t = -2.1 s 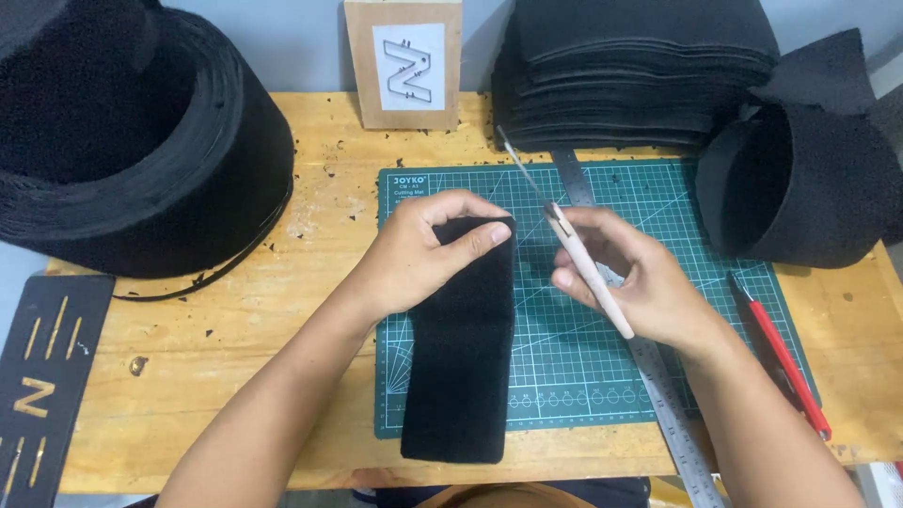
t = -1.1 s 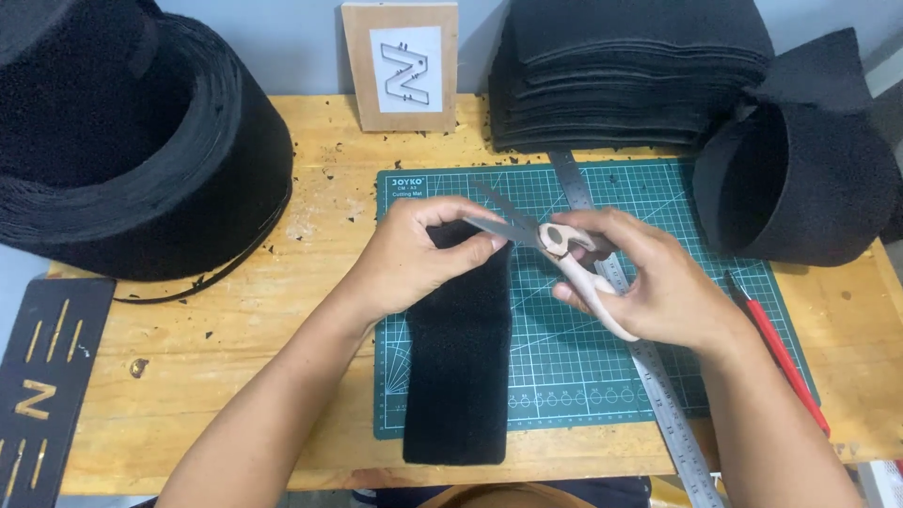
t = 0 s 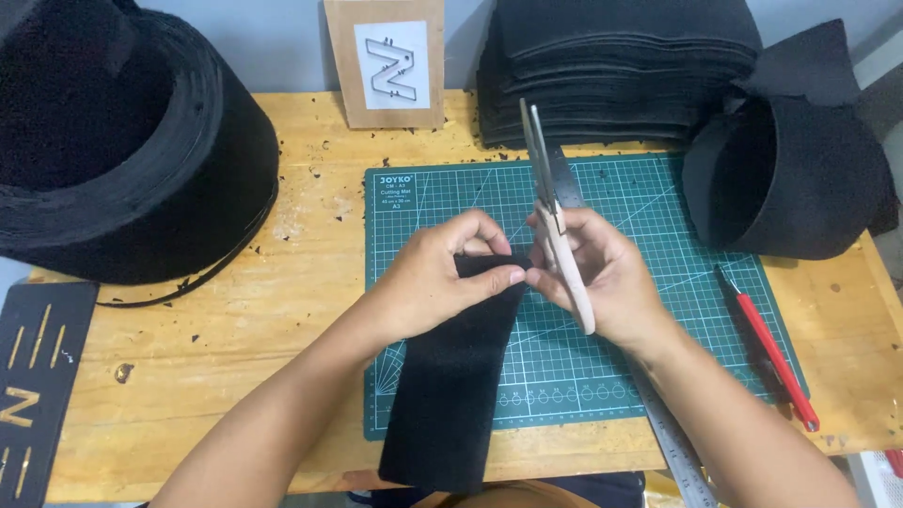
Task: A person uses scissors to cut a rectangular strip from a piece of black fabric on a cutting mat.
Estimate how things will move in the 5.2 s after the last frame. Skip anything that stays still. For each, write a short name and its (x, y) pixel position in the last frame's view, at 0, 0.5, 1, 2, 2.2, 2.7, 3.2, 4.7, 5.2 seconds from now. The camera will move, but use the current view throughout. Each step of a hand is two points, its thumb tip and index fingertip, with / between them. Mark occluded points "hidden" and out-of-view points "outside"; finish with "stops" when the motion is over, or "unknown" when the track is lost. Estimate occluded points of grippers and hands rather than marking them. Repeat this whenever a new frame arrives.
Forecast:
scissors with pale pink handles: (553, 220) (607, 189) (568, 207) (561, 213) (561, 216) (541, 238) (532, 268) (519, 267) (515, 261)
rectangular black fabric strip: (451, 367) (460, 327) (438, 332) (435, 362) (439, 371) (419, 349) (399, 358) stops
left hand: (513, 276)/(510, 255) (509, 252)/(506, 230) (485, 252)/(483, 259) (509, 269)/(513, 252) (508, 267)/(513, 261) (484, 234)/(490, 234) (488, 257)/(493, 247) (492, 253)/(496, 245) (488, 245)/(489, 241)
right hand: (525, 281)/(531, 223) (552, 241)/(579, 191) (530, 258)/(553, 207) (522, 268)/(544, 215) (520, 272)/(540, 219) (536, 291)/(521, 247) (529, 322)/(502, 273) (515, 317)/(491, 270) (510, 317)/(494, 271)

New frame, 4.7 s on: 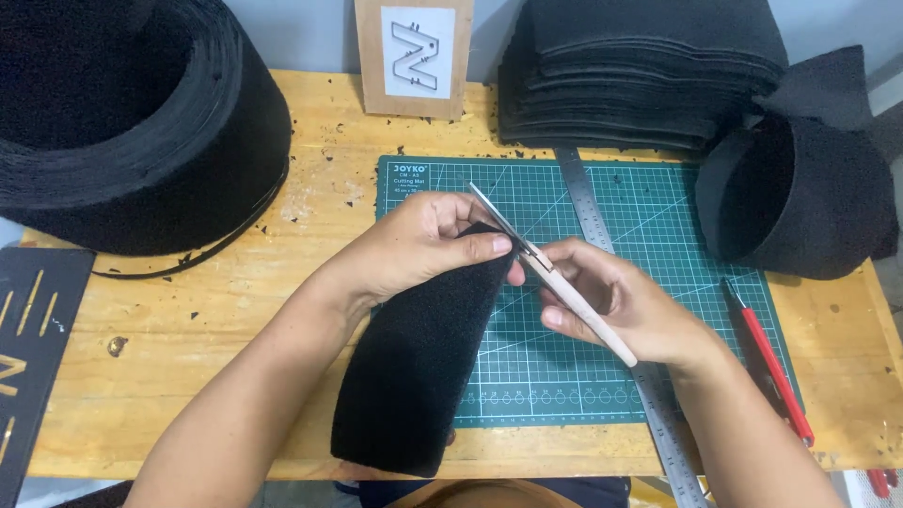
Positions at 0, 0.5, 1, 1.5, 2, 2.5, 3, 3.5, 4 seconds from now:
scissors with pale pink handles: (542, 265) (537, 258) (572, 223) (562, 226) (624, 196) (603, 201) (621, 189) (636, 181) (635, 194)
rectangular black fabric strip: (416, 349) (417, 346) (449, 341) (483, 356) (509, 315) (481, 315) (488, 314) (489, 300) (520, 321)
left hand: (519, 248)/(520, 241) (515, 240)/(513, 237) (509, 222)/(512, 210) (528, 249)/(534, 238) (521, 221)/(521, 200) (499, 197)/(513, 193) (505, 198)/(516, 184) (484, 189)/(500, 173) (527, 241)/(524, 216)
right hand: (535, 316)/(513, 266) (528, 315)/(515, 267) (533, 279)/(536, 222) (526, 277)/(542, 218) (568, 236)/(610, 187) (557, 241)/(586, 197) (577, 223)/(598, 185) (594, 213)/(622, 170) (579, 238)/(620, 183)

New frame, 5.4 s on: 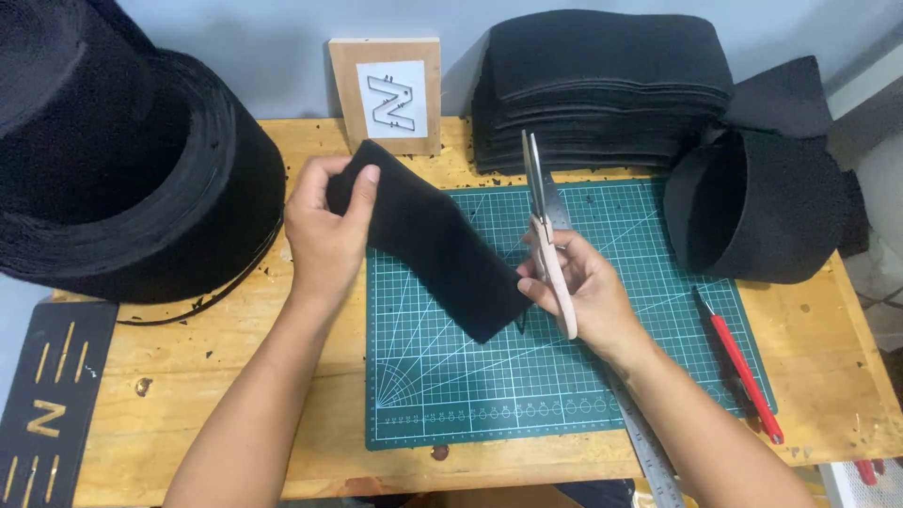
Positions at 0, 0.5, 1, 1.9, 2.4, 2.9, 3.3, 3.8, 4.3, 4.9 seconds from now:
scissors with pale pink handles: (545, 237) (536, 245) (551, 236) (549, 241) (574, 224) (580, 223) (577, 224) (591, 215) (590, 216) (549, 239)
rectangular black fabric strip: (430, 240) (450, 270) (417, 286) (436, 301) (443, 326) (473, 341) (475, 348) (464, 325) (466, 331) (462, 374)
left hand: (374, 170)/(365, 165) (439, 220)/(424, 157) (489, 282)/(500, 275) (488, 267)/(495, 251) (467, 249)/(462, 237) (464, 259)/(454, 245) (476, 269)/(477, 237) (469, 247)/(449, 200) (464, 251)/(450, 200) (494, 285)/(496, 270)
right hand: (518, 288)/(527, 239) (514, 296)/(523, 240) (524, 286)/(534, 235) (517, 292)/(525, 242) (533, 272)/(554, 223) (535, 268)/(557, 225) (533, 268)/(554, 222) (537, 261)/(563, 220) (538, 263)/(562, 223) (514, 287)/(534, 238)

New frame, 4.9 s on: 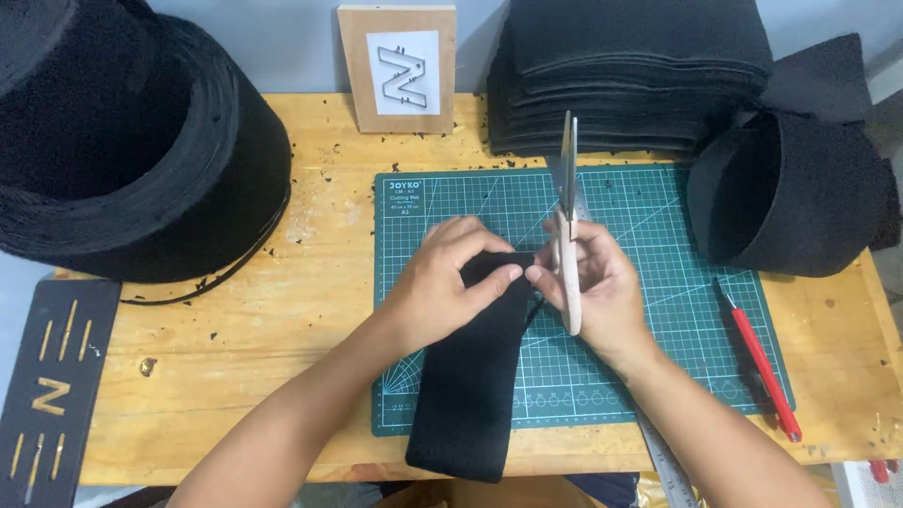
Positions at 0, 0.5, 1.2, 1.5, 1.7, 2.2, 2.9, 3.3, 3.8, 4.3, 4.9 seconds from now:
scissors with pale pink handles: (567, 226) (560, 224) (534, 251) (532, 254) (532, 254) (531, 255) (528, 256) (528, 258) (529, 259) (529, 258) (537, 241)
rectangular black fabric strip: (473, 364) (493, 354) (484, 341) (485, 339) (485, 340) (487, 340) (485, 339) (485, 342) (482, 344) (479, 346) (499, 310)
left hand: (508, 274)/(511, 257) (505, 247)/(505, 239) (487, 236)/(494, 222) (484, 243)/(492, 228) (487, 244)/(493, 232) (488, 245)/(491, 234) (488, 243)/(491, 234) (490, 245)/(492, 237) (492, 246)/(498, 234) (495, 245)/(502, 239) (476, 213)/(480, 196)
right hand: (529, 275)/(551, 225) (529, 274)/(539, 223) (531, 295)/(534, 222) (533, 294)/(537, 222) (532, 293)/(537, 226) (528, 287)/(535, 227) (529, 288)/(534, 232) (524, 291)/(529, 236) (516, 295)/(523, 237) (523, 294)/(525, 245) (523, 296)/(526, 244)

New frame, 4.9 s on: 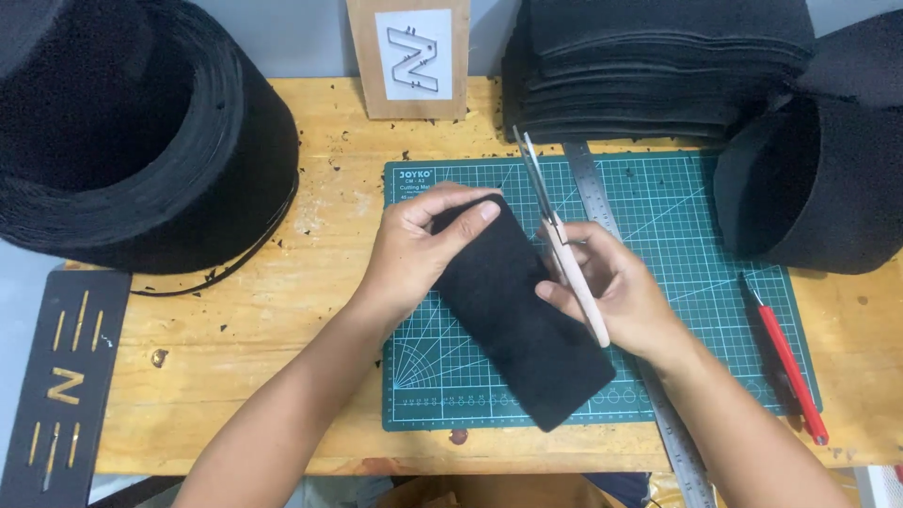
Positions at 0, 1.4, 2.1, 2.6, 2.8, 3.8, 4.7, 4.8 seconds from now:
scissors with pale pink handles: (556, 236) (603, 199) (590, 203) (591, 203) (580, 209) (607, 201) (619, 199) (612, 202)
rectangular black fabric strip: (515, 308) (529, 239) (514, 232) (496, 216) (475, 201) (498, 231) (464, 275) (468, 279)
left hand: (493, 206)/(497, 189) (450, 191)/(412, 118) (428, 169)/(406, 122) (410, 156)/(386, 119) (388, 145)/(365, 116) (413, 172)/(378, 111) (514, 249)/(506, 242) (526, 253)/(518, 235)
right hand: (540, 292)/(544, 238) (571, 250)/(601, 198) (563, 257)/(596, 202) (560, 259)/(591, 200) (554, 268)/(581, 203) (574, 255)/(614, 191) (567, 250)/(603, 190) (562, 253)/(598, 194)

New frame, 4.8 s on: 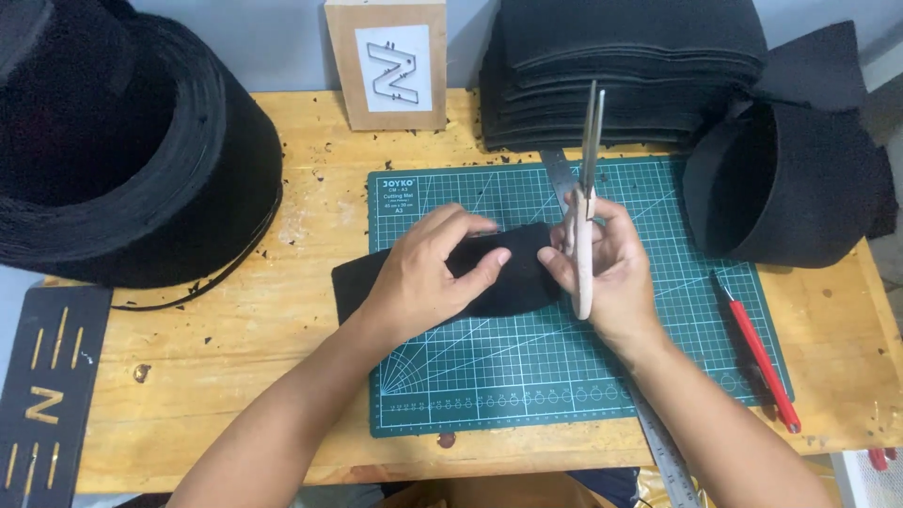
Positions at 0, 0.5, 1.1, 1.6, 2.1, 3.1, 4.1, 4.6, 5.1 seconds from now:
scissors with pale pink handles: (584, 205) (556, 219) (567, 203) (577, 201) (578, 213) (585, 210) (571, 207) (542, 244) (540, 237)
rectangular black fabric strip: (449, 282) (437, 289) (426, 262) (425, 261) (445, 272) (464, 344) (471, 357) (460, 350) (460, 347)
left hand: (503, 255)/(496, 238) (494, 247)/(500, 232) (448, 197)/(451, 184) (433, 187)/(434, 174) (457, 206)/(452, 196) (502, 262)/(496, 207) (492, 251)/(501, 239) (484, 241)/(492, 228) (480, 234)/(486, 221)
right hand: (539, 255)/(571, 197) (525, 270)/(544, 218) (538, 252)/(555, 211) (544, 254)/(561, 207) (537, 269)/(558, 214) (538, 262)/(565, 206) (528, 265)/(539, 220) (544, 292)/(526, 248) (534, 288)/(524, 249)

